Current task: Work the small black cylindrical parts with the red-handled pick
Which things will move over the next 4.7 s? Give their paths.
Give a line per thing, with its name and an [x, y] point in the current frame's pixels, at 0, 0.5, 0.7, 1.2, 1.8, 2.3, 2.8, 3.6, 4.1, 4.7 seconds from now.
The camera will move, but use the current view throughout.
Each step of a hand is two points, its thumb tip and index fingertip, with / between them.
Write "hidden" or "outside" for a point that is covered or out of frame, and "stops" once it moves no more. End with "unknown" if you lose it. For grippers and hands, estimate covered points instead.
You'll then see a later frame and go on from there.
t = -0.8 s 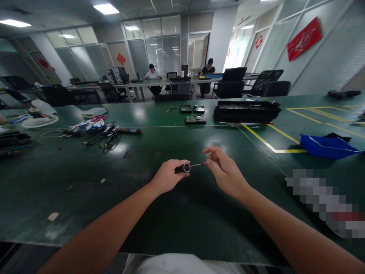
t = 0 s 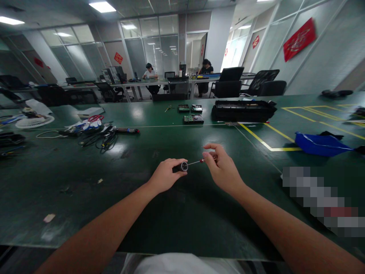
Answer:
black cylinder with silver rim: [181, 167] [180, 166] [180, 166] [181, 167] [181, 164] [180, 165] [180, 166] [174, 157] [170, 160] [171, 173]
left hand: [186, 172]/[188, 162] [184, 172]/[188, 161] [184, 171]/[187, 160] [185, 173]/[188, 162] [185, 169]/[188, 157] [184, 171]/[187, 159] [185, 172]/[187, 161] [181, 160]/[180, 154] [182, 161]/[177, 162] [177, 179]/[178, 177]
right hand: [204, 153]/[203, 149] [206, 153]/[199, 147] [206, 152]/[198, 152] [205, 151]/[201, 158] [211, 145]/[208, 152] [210, 147]/[207, 151] [210, 149]/[207, 153] [213, 147]/[210, 152] [211, 148]/[208, 153] [210, 149]/[207, 154]

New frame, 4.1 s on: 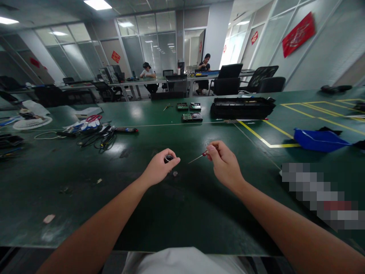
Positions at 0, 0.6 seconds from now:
black cylinder with silver rim: [168, 158] [170, 172]
left hand: [180, 159]/[176, 160] [176, 178]/[177, 175]

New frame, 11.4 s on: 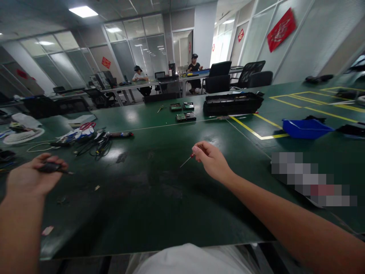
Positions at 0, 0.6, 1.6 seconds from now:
red-handled pick: [190, 157] [202, 154] [190, 160]
black cylinder with silver rim: [52, 167] [186, 168] [177, 167]
left hand: [49, 160]/[48, 155] [192, 179]/[192, 165] [184, 173]/[185, 160]
right hand: [193, 147]/[192, 152] [208, 144]/[204, 147] [193, 157]/[191, 155]

